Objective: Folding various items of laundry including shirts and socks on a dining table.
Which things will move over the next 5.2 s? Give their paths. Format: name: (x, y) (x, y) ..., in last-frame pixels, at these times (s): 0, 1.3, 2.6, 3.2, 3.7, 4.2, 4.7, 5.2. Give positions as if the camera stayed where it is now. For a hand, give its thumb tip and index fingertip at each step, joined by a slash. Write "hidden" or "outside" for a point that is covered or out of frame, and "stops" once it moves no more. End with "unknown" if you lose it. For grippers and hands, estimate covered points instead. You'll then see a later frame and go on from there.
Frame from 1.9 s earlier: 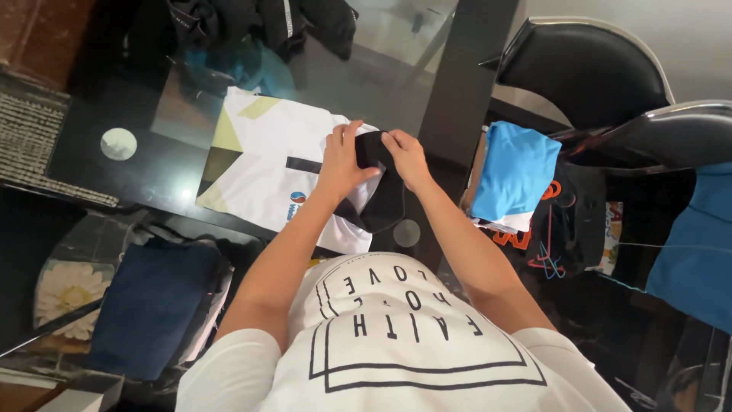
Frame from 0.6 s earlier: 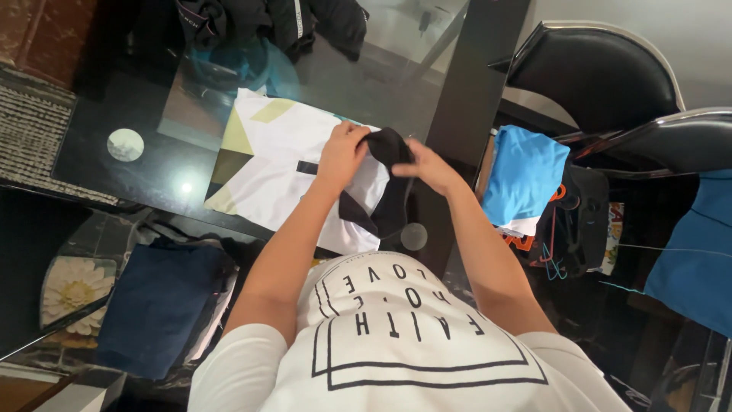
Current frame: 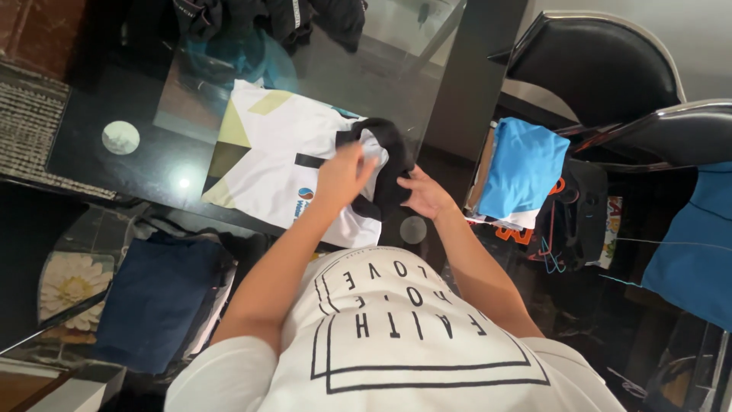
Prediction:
white polo shirt with black collar and green-blue pattern: (307, 164) (307, 161) (298, 159) (298, 161) (297, 162) (351, 178) (335, 186) (336, 181)
left hand: (373, 159)/(359, 161) (342, 214)/(344, 204) (375, 227)/(378, 218) (374, 229)/(378, 223) (361, 240)/(371, 212) (397, 256)/(394, 246) (306, 219)/(299, 209) (351, 233)/(357, 223)
right hand: (401, 182)/(397, 159) (405, 209)/(398, 197) (396, 141)/(399, 137) (390, 146)/(395, 145) (384, 155)/(389, 148) (435, 155)/(441, 129) (322, 121)/(324, 116) (352, 148)/(324, 126)

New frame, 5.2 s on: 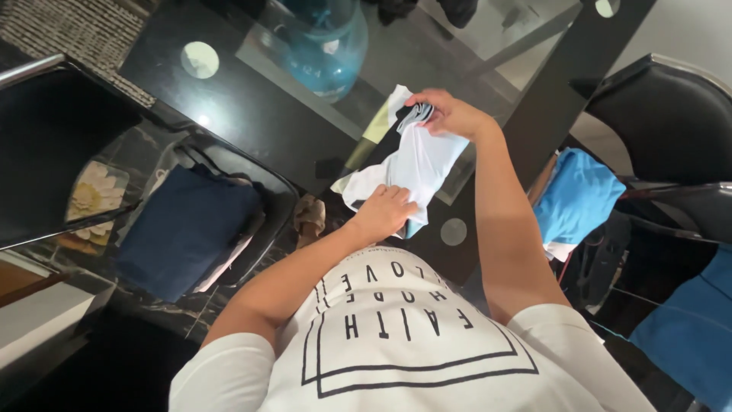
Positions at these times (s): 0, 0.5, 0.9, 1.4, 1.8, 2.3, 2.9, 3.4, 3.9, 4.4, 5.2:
white polo shirt with black collar and green-blue pattern: (405, 164) (394, 161) (396, 161) (384, 162) (394, 159) (431, 153) (397, 174) (406, 175) (397, 168) (397, 180) (399, 176)
left hand: (403, 218)/(414, 211) (368, 193)/(354, 183) (352, 193)/(339, 185) (331, 183)/(320, 183) (381, 182)/(381, 155) (409, 173)/(410, 152) (325, 180)/(330, 179) (370, 152)/(369, 141) (358, 169)/(352, 156) (350, 164)/(355, 151) (371, 169)/(347, 146)
right hand: (431, 135)/(409, 105) (407, 99)/(407, 95) (412, 105)/(415, 95) (401, 102)/(400, 94) (443, 173)/(441, 173) (430, 178)/(450, 147) (398, 234)/(378, 204) (436, 185)/(464, 154) (423, 163)/(444, 142) (370, 195)/(382, 175) (428, 183)/(449, 155)

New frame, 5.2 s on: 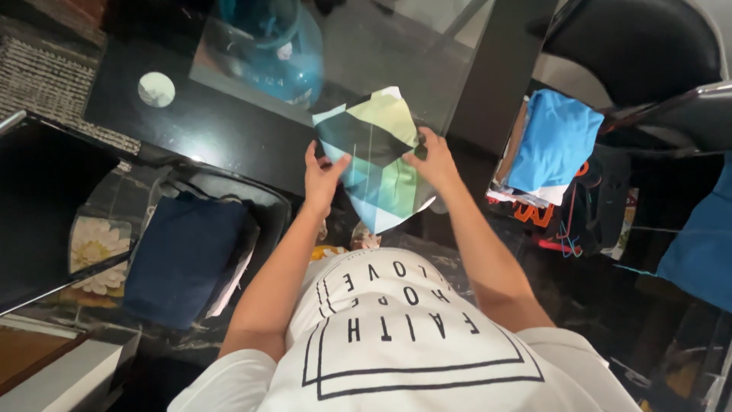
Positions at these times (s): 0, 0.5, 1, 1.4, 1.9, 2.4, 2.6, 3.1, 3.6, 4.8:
white polo shirt with black collar and green-blue pattern: (374, 158) (381, 162) (379, 155) (380, 155) (381, 164) (378, 159) (375, 157) (388, 179) (405, 186) (576, 144)
left hand: (344, 156)/(318, 142) (339, 138)/(329, 125) (321, 174)/(314, 175) (344, 122)/(322, 91) (349, 125)/(340, 116) (341, 122)/(326, 114) (328, 123)/(314, 126) (376, 198)/(360, 177) (388, 186)/(396, 183) (566, 141)/(550, 118)
right hand: (403, 158)/(418, 127) (411, 210)/(418, 213) (428, 190)/(431, 185) (435, 141)/(453, 124) (433, 147)/(443, 137) (430, 134)/(438, 120) (381, 149)/(384, 112) (420, 159)/(426, 165) (438, 181)/(420, 185) (606, 149)/(597, 136)

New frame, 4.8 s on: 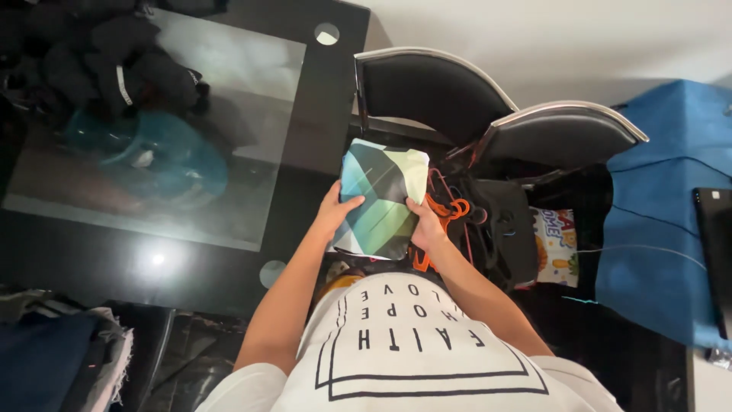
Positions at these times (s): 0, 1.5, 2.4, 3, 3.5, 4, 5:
white polo shirt with black collar and green-blue pattern: (381, 199) (382, 204) (367, 197) (378, 200) (384, 202) (363, 197) (251, 276)
left hand: (362, 200)/(352, 180) (346, 211)/(335, 195) (380, 227)/(350, 195) (374, 206)/(331, 186) (375, 195)/(369, 193) (334, 194)/(335, 182) (243, 282)/(229, 243)
right hand: (408, 200)/(406, 187) (372, 233)/(373, 199) (371, 221)/(359, 184) (401, 182)/(419, 159) (413, 180)/(413, 167) (421, 172)/(413, 170) (288, 246)/(275, 245)

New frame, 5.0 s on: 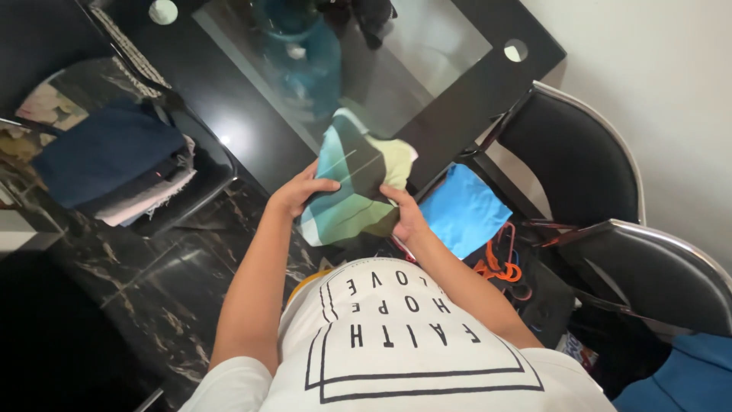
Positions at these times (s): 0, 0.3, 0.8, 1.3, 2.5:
white polo shirt with black collar and green-blue pattern: (356, 183) (356, 182) (342, 180) (331, 173) (330, 235)
left hand: (336, 186)/(340, 151) (326, 174)/(317, 161) (309, 184)/(303, 172) (345, 224)/(313, 165) (246, 326)/(184, 318)
right hand: (382, 187)/(368, 179) (381, 192)/(374, 187) (385, 197)/(381, 198) (336, 205)/(337, 170) (235, 327)/(194, 312)

